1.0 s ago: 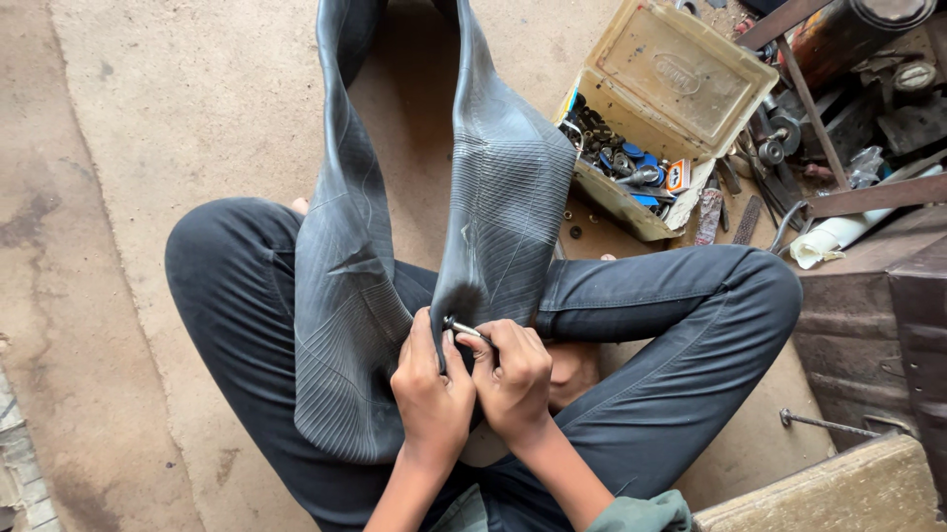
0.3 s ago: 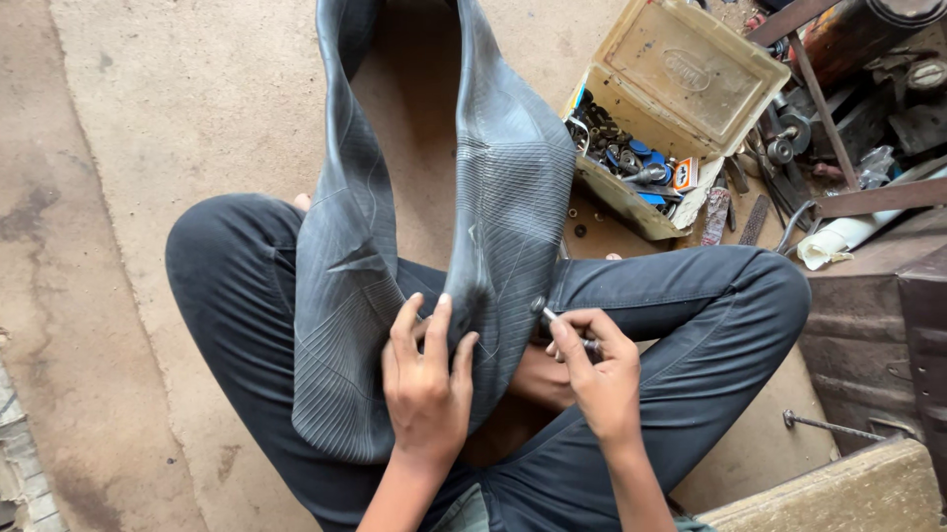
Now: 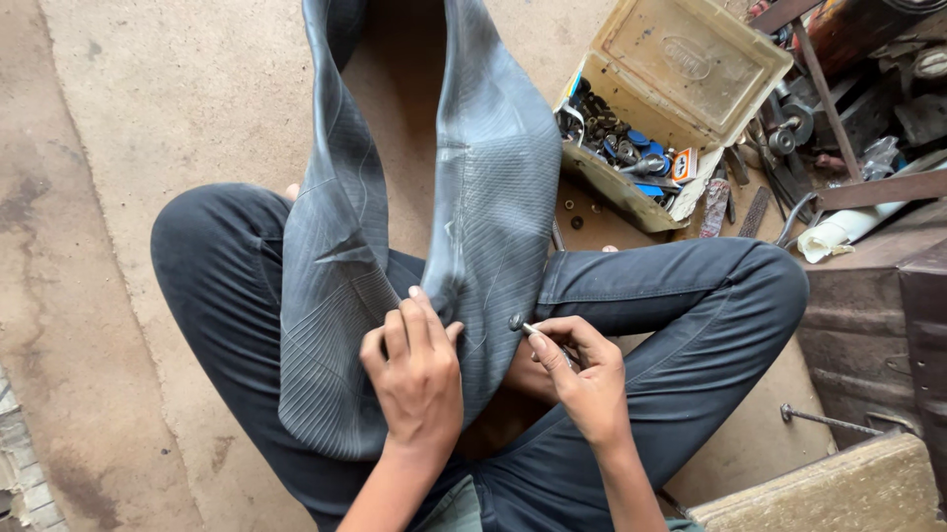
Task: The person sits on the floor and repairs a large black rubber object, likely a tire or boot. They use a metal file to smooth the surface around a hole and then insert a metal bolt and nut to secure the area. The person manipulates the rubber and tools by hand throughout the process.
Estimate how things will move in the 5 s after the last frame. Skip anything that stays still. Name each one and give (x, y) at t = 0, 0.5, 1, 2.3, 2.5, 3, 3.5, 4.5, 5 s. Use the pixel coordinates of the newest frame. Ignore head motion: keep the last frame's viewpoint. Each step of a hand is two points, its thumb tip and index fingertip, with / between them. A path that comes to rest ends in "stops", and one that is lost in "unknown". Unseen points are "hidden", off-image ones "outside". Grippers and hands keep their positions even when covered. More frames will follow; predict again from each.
black rubber inner tube: (447, 248) (444, 240) (455, 245) (480, 193) (481, 189) (473, 187) (480, 183) (489, 219) (476, 221)
metal valve stem: (536, 334) (549, 331) (504, 330) hidden hidden hidden (842, 258) (508, 295) (493, 314)
left hand: (456, 324)/(412, 290) (449, 328)/(422, 304) (454, 322)/(420, 294) (471, 246)/(444, 231) (466, 241)/(437, 235) (451, 236)/(435, 235) (460, 236)/(443, 221) (471, 290)/(455, 248) (471, 275)/(450, 230)
right hand: (536, 340)/(533, 332) (550, 338)/(548, 333) (509, 336)/(503, 324) (757, 314)/(754, 304) (726, 310)/(726, 304) (766, 287)/(769, 280) (830, 271)/(848, 251) (514, 304)/(507, 293) (504, 328)/(496, 306)

